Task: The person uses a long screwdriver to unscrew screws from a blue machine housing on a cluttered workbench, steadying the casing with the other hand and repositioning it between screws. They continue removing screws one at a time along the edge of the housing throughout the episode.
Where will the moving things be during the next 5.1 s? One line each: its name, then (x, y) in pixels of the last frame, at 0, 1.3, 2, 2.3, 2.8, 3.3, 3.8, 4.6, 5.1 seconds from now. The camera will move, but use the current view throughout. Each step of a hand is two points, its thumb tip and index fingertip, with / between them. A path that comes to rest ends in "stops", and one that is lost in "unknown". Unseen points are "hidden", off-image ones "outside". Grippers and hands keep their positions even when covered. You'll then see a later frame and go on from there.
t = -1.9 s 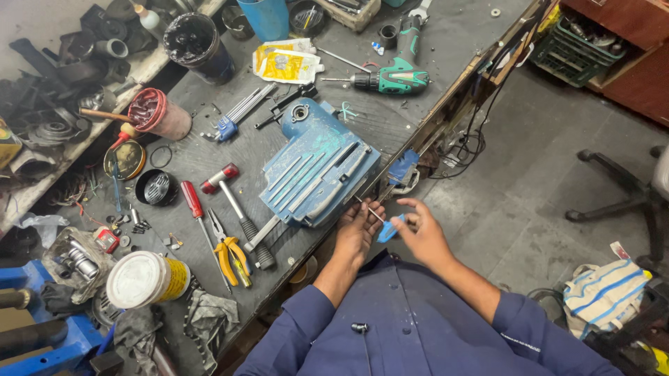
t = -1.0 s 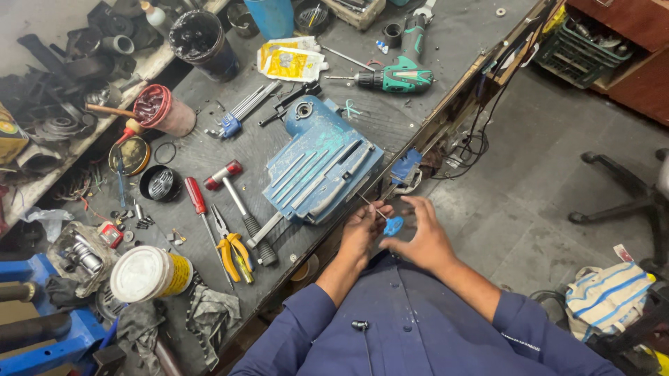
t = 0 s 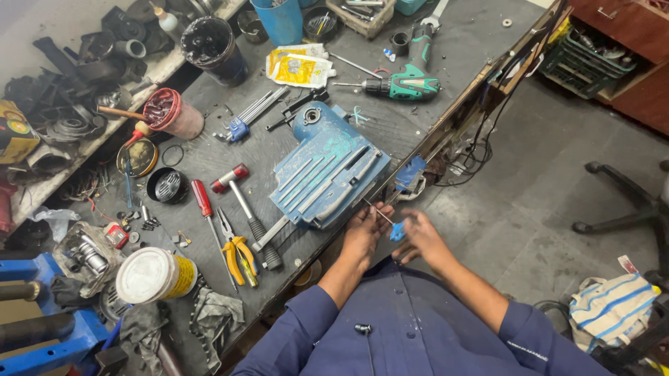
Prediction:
long screwdriver with blue T-handle: (393, 226) (392, 227) (387, 228) (389, 232) (387, 225) (386, 222) (388, 227) (397, 257) (372, 260)
left hand: (371, 208)/(381, 205) (343, 208)/(341, 199) (325, 170)/(312, 148) (325, 170)/(313, 150) (326, 167)/(313, 149) (304, 158)/(303, 146) (293, 156)/(295, 142) (276, 221)/(280, 216) (339, 238)/(350, 235)
right hand: (401, 227)/(406, 207) (382, 236)/(398, 245) (395, 227)/(408, 240) (394, 220)/(393, 234) (384, 253)/(389, 232) (390, 246)/(394, 240) (387, 249)/(397, 244) (398, 273)/(397, 262) (372, 279)/(371, 267)

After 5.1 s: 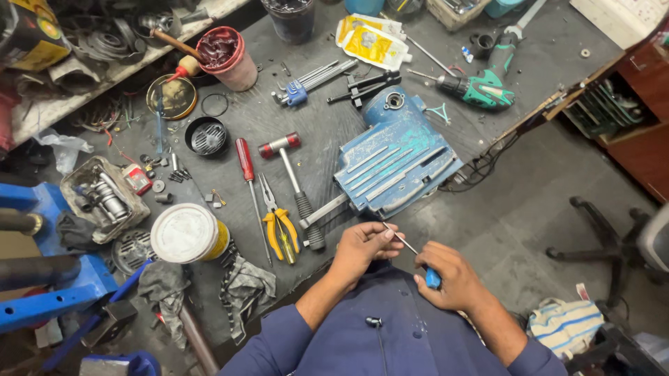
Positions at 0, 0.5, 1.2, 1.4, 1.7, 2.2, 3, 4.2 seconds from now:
left hand: (388, 231)/(395, 229) (391, 226)/(398, 227) (386, 220)/(397, 221) (401, 250)/(409, 243) (412, 246)/(426, 234) (410, 241)/(417, 239) (393, 234)/(404, 243) (398, 229)/(407, 238)
right hand: (417, 277)/(421, 266) (412, 274)/(414, 261) (426, 277)/(434, 265) (438, 262)/(452, 242) (446, 255)/(435, 253) (426, 283)/(445, 266) (431, 271)/(436, 249) (438, 264)/(419, 278)

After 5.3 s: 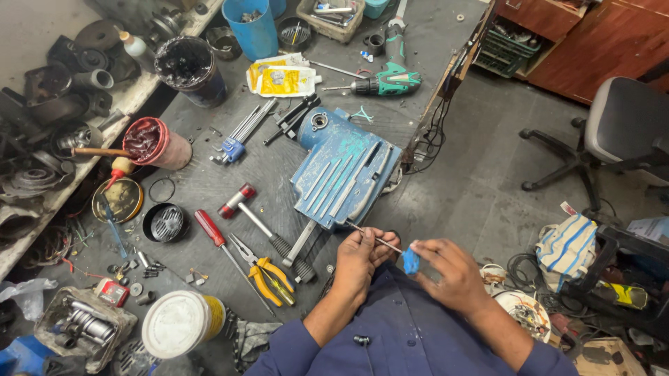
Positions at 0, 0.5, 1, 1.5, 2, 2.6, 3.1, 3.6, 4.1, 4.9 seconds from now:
left hand: (368, 228)/(381, 234) (366, 227)/(378, 233) (363, 226)/(377, 231) (360, 224)/(374, 229) (359, 224)/(374, 230) (357, 224)/(372, 228) (355, 224)/(371, 228) (359, 225)/(373, 227) (369, 232)/(379, 232) (366, 229)/(377, 231)
right hand: (415, 270)/(420, 250) (426, 263)/(426, 239) (422, 250)/(415, 254) (416, 250)/(410, 262) (417, 266)/(420, 250) (418, 269)/(425, 245) (421, 243)/(411, 261) (414, 251)/(405, 269) (412, 259)/(417, 258) (417, 249)/(406, 265)

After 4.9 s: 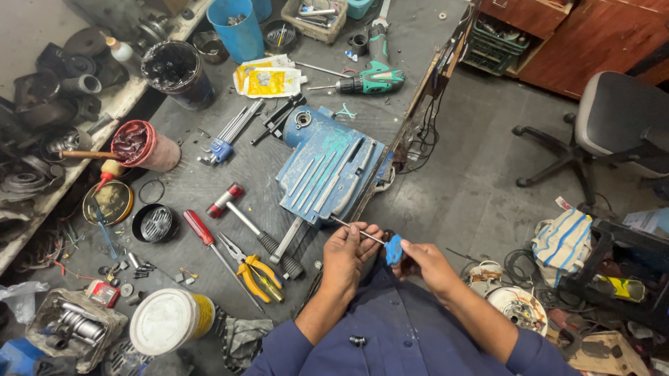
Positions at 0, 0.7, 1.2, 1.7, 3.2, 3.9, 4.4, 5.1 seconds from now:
long screwdriver with blue T-handle: (387, 245) (386, 244) (388, 244) (385, 247) (369, 244) (375, 242) (384, 238) (392, 236)
left hand: (354, 225)/(365, 227) (353, 224)/(364, 224) (359, 230)/(370, 226) (367, 238)/(373, 233) (353, 235)/(357, 221) (358, 222)/(352, 232) (367, 227)/(371, 211) (381, 219)/(381, 219)
right hand: (406, 243)/(395, 260) (407, 238)/(401, 259) (406, 241)/(402, 263) (407, 257)/(416, 238) (391, 238)/(379, 256) (392, 264)/(402, 230) (404, 233)/(398, 216) (391, 256)/(408, 231)

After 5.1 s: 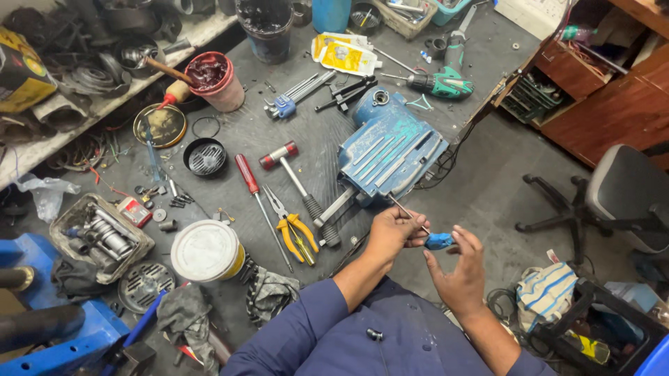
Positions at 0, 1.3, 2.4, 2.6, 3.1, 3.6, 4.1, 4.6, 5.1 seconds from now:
long screwdriver with blue T-handle: (431, 234) (426, 237) (419, 238) (417, 234) (412, 237) (412, 243) (412, 241) (432, 241) (440, 213)
left hand: (421, 217)/(419, 217) (398, 212)/(405, 215) (404, 217)/(410, 215) (398, 211)/(390, 218) (362, 154)/(357, 130) (358, 157)/(354, 133) (357, 156)/(352, 132) (356, 153)/(356, 128) (424, 195)/(421, 193)
right hand: (426, 252)/(454, 231) (435, 258)/(447, 233) (412, 256)/(421, 242) (406, 254)/(418, 247) (409, 253)/(422, 255) (407, 263)/(422, 262) (407, 261)/(421, 261) (421, 249)/(423, 254) (433, 221)/(437, 205)

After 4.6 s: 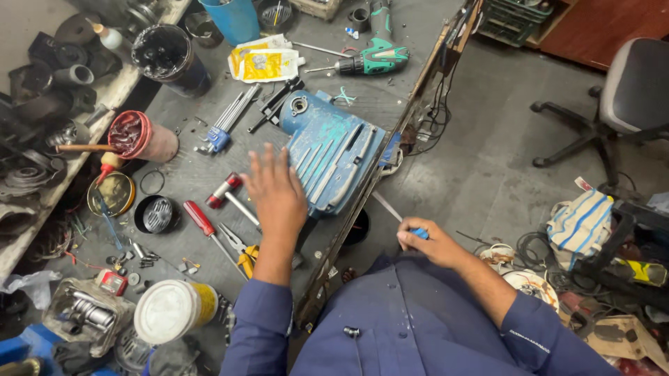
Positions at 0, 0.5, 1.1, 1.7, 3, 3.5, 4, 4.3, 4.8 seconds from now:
long screwdriver with blue T-handle: (408, 226) (413, 193) (397, 191) (400, 184) (414, 188) (411, 180) stops
left hand: (292, 167)/(283, 142) (390, 179)/(390, 176) (366, 173)/(369, 171) (385, 176)/(388, 167) (388, 176)/(395, 170) (392, 168)/(399, 164) (388, 168)/(393, 166) stops
right hand: (397, 238)/(402, 241) (407, 203)/(409, 185) (409, 205)/(395, 177) (418, 175)/(396, 173) (428, 192)/(432, 171) (426, 172)/(413, 187) (427, 170)/(411, 187) (424, 173)/(419, 182) (424, 172)/(421, 180)

